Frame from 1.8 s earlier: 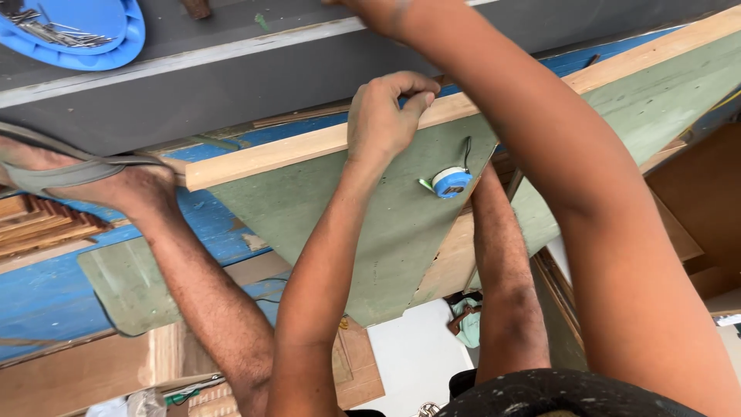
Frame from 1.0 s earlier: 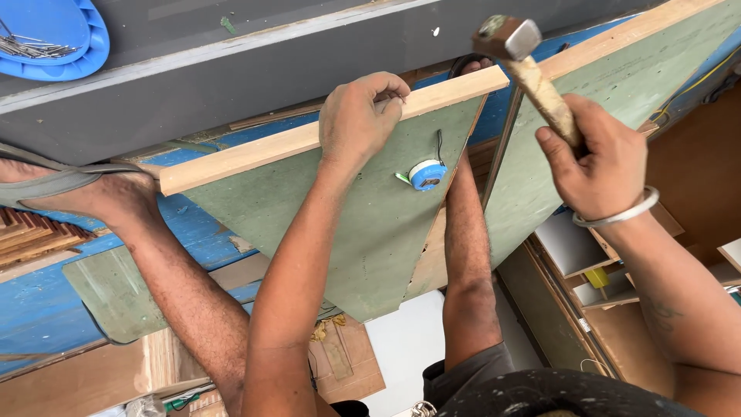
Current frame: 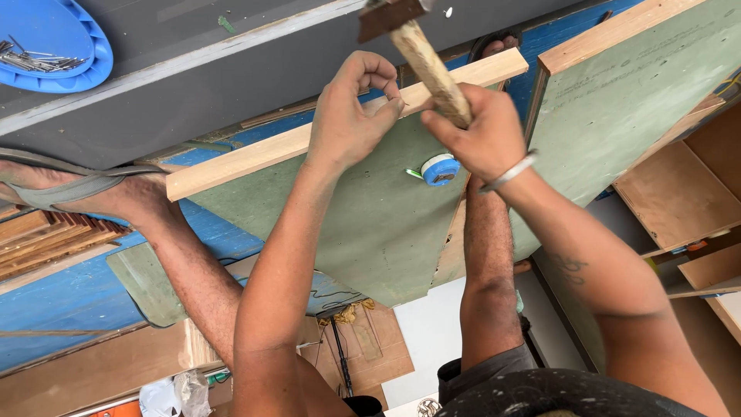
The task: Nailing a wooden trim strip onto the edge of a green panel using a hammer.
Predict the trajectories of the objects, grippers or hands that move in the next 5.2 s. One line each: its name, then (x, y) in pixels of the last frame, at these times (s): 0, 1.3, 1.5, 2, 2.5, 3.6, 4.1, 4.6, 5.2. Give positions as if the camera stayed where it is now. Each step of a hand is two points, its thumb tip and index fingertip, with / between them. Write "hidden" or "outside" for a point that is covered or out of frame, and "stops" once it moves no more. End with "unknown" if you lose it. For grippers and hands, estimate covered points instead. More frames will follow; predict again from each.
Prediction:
hammer with wooden handle: (423, 58) (502, 61) (468, 61) (450, 63) (447, 73) (461, 53) (450, 61) (472, 29) (448, 74)
left hand: (399, 102)/(388, 73) (401, 94)/(404, 67) (400, 93)/(399, 68) (397, 93)/(392, 73) (395, 95)/(391, 75) (409, 125)/(382, 54) (405, 123)/(387, 62) stops
right hand: (430, 116)/(437, 106) (533, 124)/(559, 84) (519, 128)/(525, 80) (514, 116)/(500, 74) (521, 121)/(494, 80) (526, 99)/(509, 57) (519, 110)/(497, 66) (533, 98)/(519, 51) (521, 119)/(503, 77)

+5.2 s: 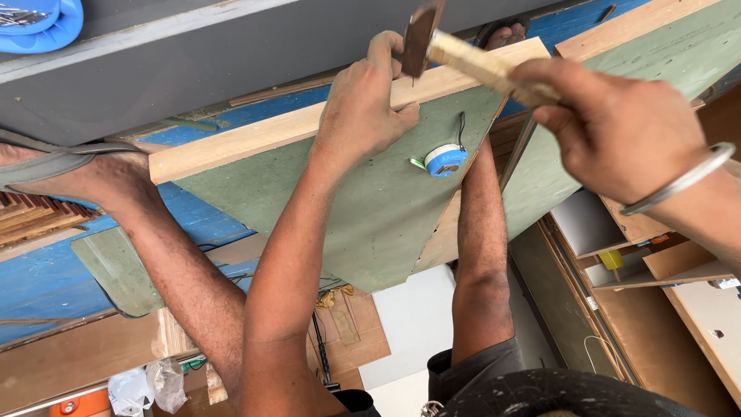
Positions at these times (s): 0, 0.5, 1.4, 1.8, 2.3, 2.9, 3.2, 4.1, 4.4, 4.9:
hammer with wooden handle: (469, 60) (602, 27) (481, 38) (584, 36) (453, 83) (453, 74) (466, 173) (354, 211) (349, 207) (351, 202)
left hand: (412, 108)/(399, 49) (415, 104)/(401, 49) (411, 104)/(393, 31) (412, 105)/(380, 14) (414, 106)/(361, 4) (415, 102)/(369, 4) (328, 87)/(319, 17) unknown
right hand: (540, 114)/(528, 68) (572, 72)/(584, 26) (548, 104)/(539, 60) (537, 103)/(531, 55) (527, 118)/(515, 76) (511, 133)/(501, 92) (462, 238)/(478, 204) (375, 253)/(376, 222) (370, 249)/(371, 218) (371, 243)/(372, 215)

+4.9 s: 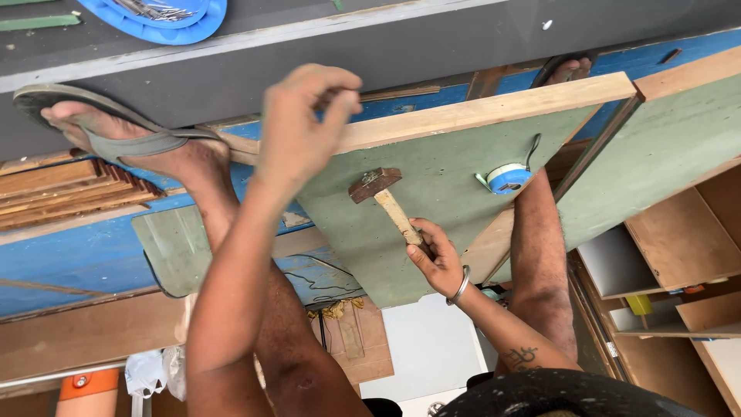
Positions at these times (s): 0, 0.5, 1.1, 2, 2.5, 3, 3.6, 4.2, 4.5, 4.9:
hammer with wooden handle: (391, 208) (467, 204) (524, 86) (448, 97) (494, 53) (462, 79) (462, 85) (483, 56) (557, 54) (445, 103)
left hand: (346, 92)/(350, 80) (397, 108)/(401, 102) (401, 108)/(404, 100) (392, 112)/(378, 87) (391, 138)/(384, 84) (387, 143)/(387, 92) (385, 144)/(383, 94) stops
right hand: (407, 250)/(411, 223) (470, 253)/(486, 223) (562, 152)/(585, 107) (528, 131)/(515, 83) (533, 131)/(528, 72) (514, 141)/(513, 90) (536, 131)/(518, 85) (543, 102)/(552, 40) (543, 94)/(552, 50) (528, 110)/(535, 62)

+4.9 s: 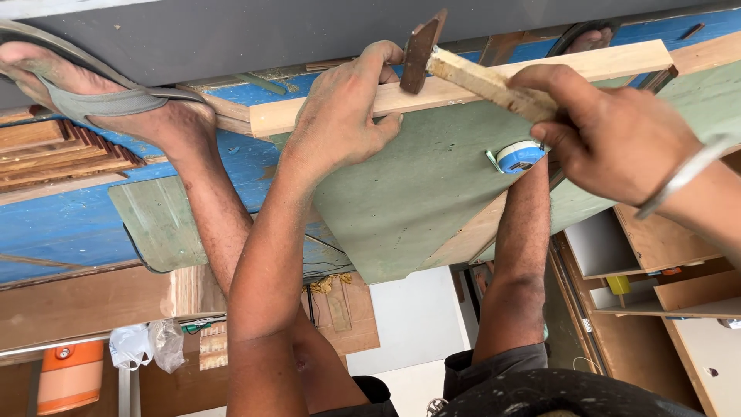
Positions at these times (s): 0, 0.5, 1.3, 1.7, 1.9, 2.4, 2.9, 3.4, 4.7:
hammer with wooden handle: (469, 76) (572, 33) (459, 87) (480, 76) (446, 84) (444, 70) (463, 33) (410, 55) (372, 57)
left hand: (392, 119)/(396, 56) (394, 116)/(393, 39) (394, 116)/(376, 13) outside outside outside (312, 97)/(321, 94) (314, 102)/(325, 89) (303, 137)/(287, 113)
right hand: (562, 91)/(579, 34) (558, 109)/(563, 50) (530, 140)/(515, 90) (497, 165)/(517, 108) (466, 173)/(481, 116) (460, 163)/(478, 108) (476, 130)/(503, 71) (458, 133)/(466, 73) (445, 128)/(427, 69)

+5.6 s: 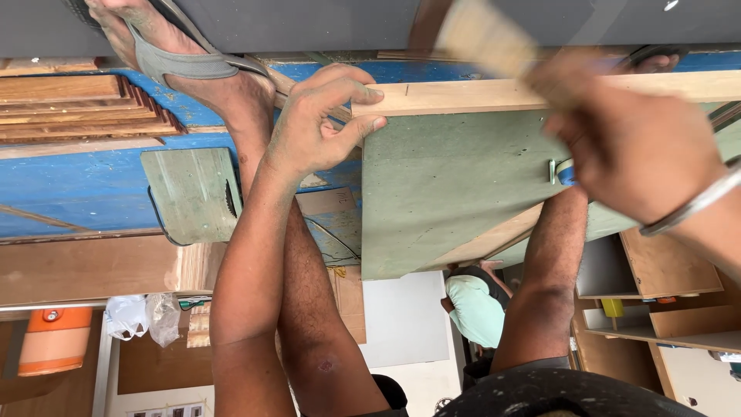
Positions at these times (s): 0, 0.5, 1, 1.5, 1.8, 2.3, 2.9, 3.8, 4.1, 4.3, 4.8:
hammer with wooden handle: (489, 42) (496, 41) (531, 35) (483, 47) (473, 70) (513, 164) (437, 217) outside outside outside outside
small steel nail: hidden hidden hidden hidden hidden hidden hidden hidden (678, 105) (667, 108) (659, 111)
left hand: (383, 121)/(374, 99) (383, 121)/(372, 100) (385, 120)/(373, 99) (389, 118)/(367, 95) (388, 117)/(366, 101) (352, 64)/(353, 68) outside (717, 103)/(727, 101) (690, 100)/(694, 98) (679, 104)/(683, 102) (661, 113)/(682, 79)
right hand: (578, 99)/(603, 31) (555, 128)/(552, 68) (572, 100)/(605, 34) (537, 139)/(534, 86) (532, 143)/(530, 89) (519, 234)/(538, 194) (455, 263)/(462, 232) outside outside outside outside

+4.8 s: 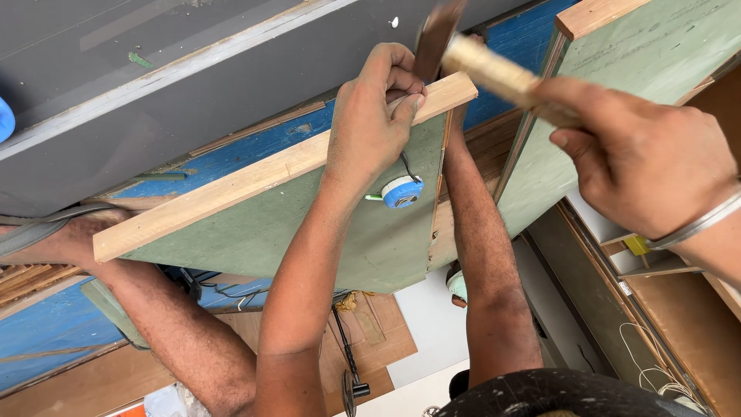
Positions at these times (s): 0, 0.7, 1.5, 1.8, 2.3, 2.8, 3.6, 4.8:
hammer with wooden handle: (486, 72) (484, 86) (525, 44) (494, 69) (615, 55) (486, 57) (483, 81) hidden
left hand: (421, 96)/(410, 64) (401, 99)/(397, 22) (396, 98)/(399, 8) (390, 104)/(399, 8) (386, 108)/(397, 7) (368, 41)/(350, 7) (317, 163)/(273, 116) outside
right hand: (556, 129)/(552, 75) (567, 118)/(582, 66) (565, 134)/(562, 84) (555, 137)/(550, 94) (588, 98)/(621, 29) (548, 132)/(539, 80) (554, 129)/(545, 76) unknown

